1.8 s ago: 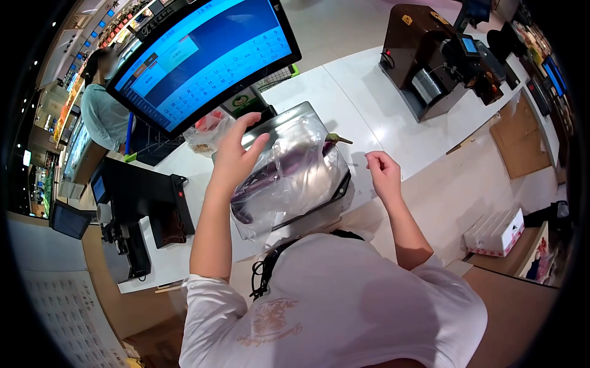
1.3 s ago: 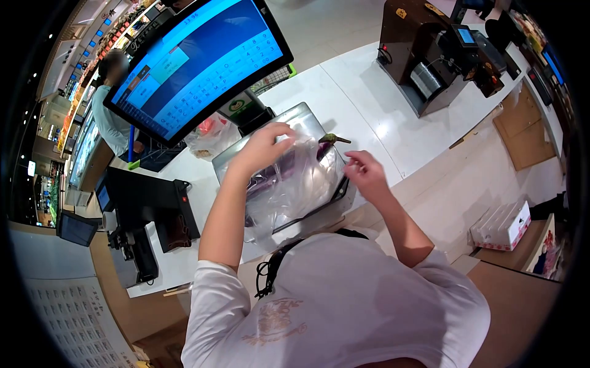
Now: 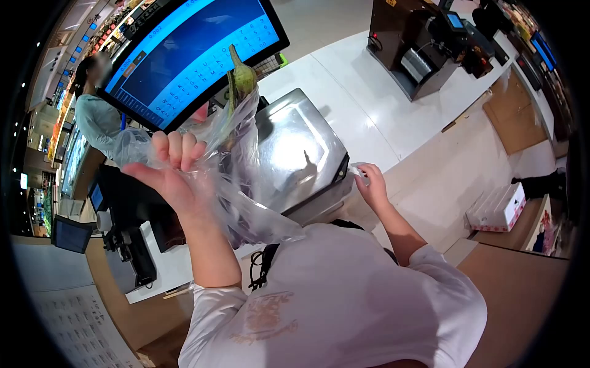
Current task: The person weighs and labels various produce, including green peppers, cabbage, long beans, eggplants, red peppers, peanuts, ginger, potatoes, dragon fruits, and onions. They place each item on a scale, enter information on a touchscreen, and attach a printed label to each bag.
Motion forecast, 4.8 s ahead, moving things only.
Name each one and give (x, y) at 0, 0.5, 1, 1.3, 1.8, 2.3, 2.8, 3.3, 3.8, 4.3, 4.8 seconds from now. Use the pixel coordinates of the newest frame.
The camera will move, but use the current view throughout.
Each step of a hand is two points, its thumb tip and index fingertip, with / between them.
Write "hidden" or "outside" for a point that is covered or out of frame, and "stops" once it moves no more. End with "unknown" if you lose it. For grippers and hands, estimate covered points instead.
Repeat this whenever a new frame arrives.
clear bag of eggplants: (232, 156) (229, 158) (207, 168) (207, 159) (198, 174) (199, 172) (229, 254) (165, 262) (154, 250) (152, 258) (296, 128)
white printed price label: (357, 171) (359, 161) (361, 149) (251, 172) hidden hidden hidden hidden hidden hidden hidden
left hand: (135, 149)/(165, 162) (128, 155)/(152, 175) (113, 171)/(132, 192) (100, 182)/(125, 203) (89, 205)/(119, 232) (92, 208)/(121, 234) (187, 241)/(172, 229) (121, 253)/(124, 261) (113, 248)/(118, 252) (113, 240)/(116, 246) (171, 159)/(170, 158)
right hand: (357, 176)/(359, 168) (351, 169)/(352, 166) (376, 146)/(375, 145) (259, 164)/(259, 149) (215, 194)/(222, 136) (217, 195)/(207, 170) (156, 223)/(153, 249) (148, 264)/(151, 259) (139, 255)/(143, 254) (139, 259)/(148, 249) (314, 115)/(318, 120)

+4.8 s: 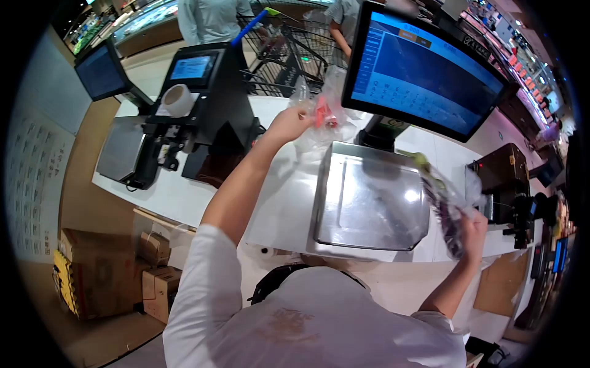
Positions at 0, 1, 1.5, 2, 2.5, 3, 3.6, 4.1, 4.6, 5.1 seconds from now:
clear bag of eggplants: (447, 210) (455, 167) (455, 167) hidden hidden hidden hidden hidden hidden hidden
clear bag of red peppers: (324, 114) (292, 125) (387, 177) (394, 203) (405, 212) (405, 212) (405, 212) (405, 212) (407, 211) (424, 222)
left hand: (316, 122)/(306, 117) (271, 80)/(285, 72) (372, 128)/(409, 124) (348, 162)/(365, 162) (306, 198)/(313, 183) (333, 208)/(325, 187) (356, 221)/(348, 182) (359, 220)/(352, 184) (396, 218)/(402, 189) (422, 161)/(419, 175)
right hand: (463, 214)/(459, 217) (446, 171)/(450, 172) (391, 211)/(404, 186) (404, 211)/(421, 197) (453, 177)/(461, 162) (414, 104)/(415, 92) (449, 197)/(451, 178) (434, 218)/(440, 211) (414, 200)/(418, 177) (426, 254)/(429, 250)

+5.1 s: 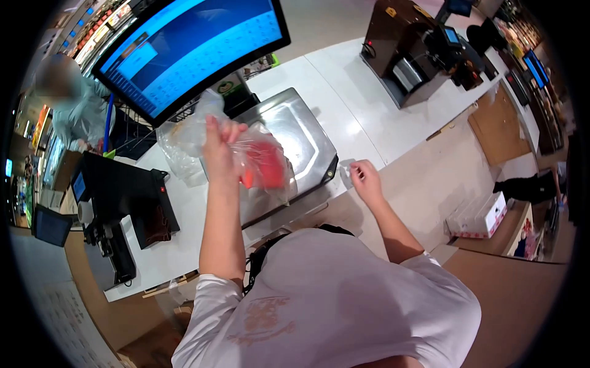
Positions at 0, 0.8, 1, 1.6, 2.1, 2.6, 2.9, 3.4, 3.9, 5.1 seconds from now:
clear bag of red peppers: (255, 162) (263, 145) (259, 146) (248, 149) (214, 184) (152, 272) (130, 267) (122, 263) (162, 204) (324, 87)
clear bag of peanuts: (182, 152) (182, 152) (182, 152) (182, 152) (182, 152) (182, 152) (182, 152) (182, 152) (182, 152) (197, 174)
white printed price label: (347, 169) (344, 173) (354, 162) (293, 149) hidden hidden hidden hidden hidden hidden
left hand: (210, 115)/(220, 127) (172, 108)/(179, 107) (162, 112)/(167, 119) (117, 141)/(123, 159) (103, 166)/(120, 170) (128, 248)/(124, 246) (96, 244)/(93, 250) (95, 245)/(97, 249) (140, 232)/(129, 204) (159, 175)/(159, 154)
right hand: (352, 170)/(352, 164) (352, 169)/(352, 168) (367, 152)/(373, 147) (277, 174)/(293, 123) (304, 151)/(237, 156) (146, 259)/(145, 256) (122, 249)/(129, 247) (119, 251)/(127, 250) (173, 202)/(175, 202) (333, 96)/(340, 96)

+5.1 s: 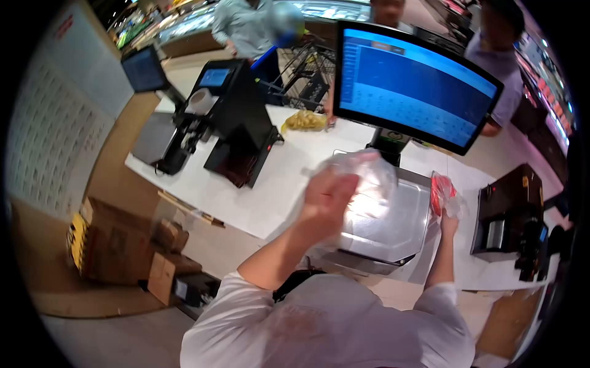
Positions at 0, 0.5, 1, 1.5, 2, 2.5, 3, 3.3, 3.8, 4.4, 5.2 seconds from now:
clear bag of red peppers: (443, 195) (446, 181) (450, 157) hidden hidden hidden hidden hidden hidden hidden hidden
clear bag of peanuts: (355, 193) (406, 219) (381, 219) (381, 219) (381, 219) (381, 220) (385, 225) (383, 212) (388, 216) (387, 226) (363, 216)
white printed price label: hidden hidden hidden hidden hidden hidden hidden hidden hidden (408, 243) (373, 247)
left hand: (355, 179)/(364, 163) (353, 179)/(379, 177) (344, 151)/(353, 173) (361, 118)/(360, 109) (361, 119)/(361, 107) (351, 203)/(354, 161) (391, 227)/(401, 201) (391, 172)/(392, 171) (374, 149)/(386, 160) (363, 165)/(372, 179) (368, 207)/(357, 166)
right hand: (445, 208)/(447, 211) (425, 195)/(421, 191) (404, 216)/(404, 205) (434, 234)/(427, 238) (428, 241)/(427, 239) (424, 238)/(436, 220) (397, 215)/(405, 190) (429, 250)/(433, 245) (406, 265)/(410, 264) (415, 251)/(423, 243) (398, 222)/(376, 203)

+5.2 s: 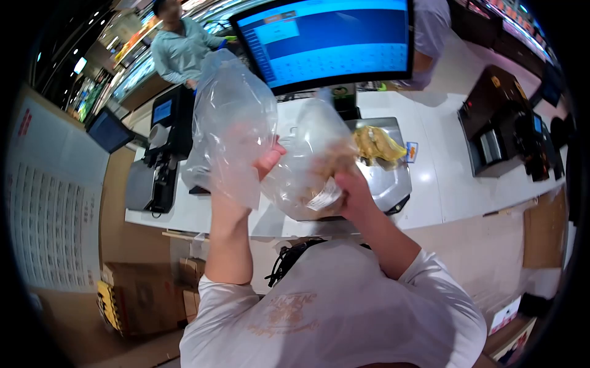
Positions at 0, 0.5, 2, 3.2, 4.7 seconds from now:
clear bag of peanuts: (309, 170) (228, 200) (339, 175) (424, 124) hidden
left hand: (278, 153)/(260, 124) (210, 176)/(206, 169) (275, 185)/(278, 156) (332, 153)/(328, 140) (375, 152)/(373, 141)
right hand: (349, 163)/(323, 155) (213, 200)/(205, 192) (324, 183)/(318, 174) (434, 130)/(441, 127) (428, 198)/(429, 197)

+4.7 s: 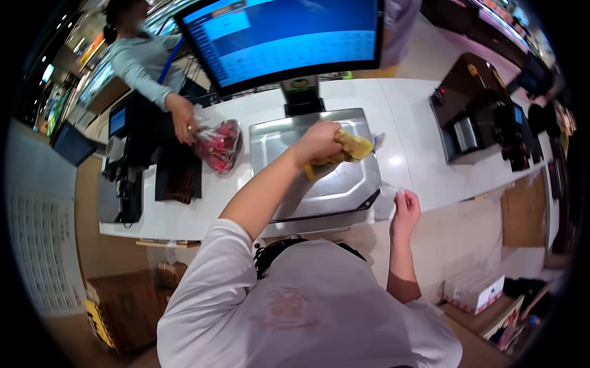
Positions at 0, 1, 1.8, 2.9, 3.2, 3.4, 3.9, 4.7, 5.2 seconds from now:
yellow net bag of ginger: (343, 150) (341, 179) (333, 200) (402, 143) (393, 135) (392, 142) (403, 130) (403, 130) hidden
wrapped long green gourd: hidden hidden hidden (375, 96) (375, 96) (375, 96) (375, 96) (318, 131) (314, 149)
white printed price label: (387, 196) (355, 164) (346, 185) (393, 124) (398, 117) (396, 126) hidden hidden hidden
left hand: (340, 148)/(337, 135) (349, 178)/(343, 149) (334, 205)/(328, 167) (368, 159)/(358, 139) (228, 165)/(224, 165) (211, 158)/(201, 156) (245, 147)/(241, 142) (298, 155)/(296, 138) (305, 175)/(289, 142)
right hand: (399, 194)/(400, 192) (357, 164)/(365, 155) (341, 205)/(345, 167) (403, 138)/(400, 133) (392, 124)/(391, 120) (392, 132)/(390, 130) (389, 132)/(402, 126) (322, 104)/(319, 94) (246, 70)/(236, 58)

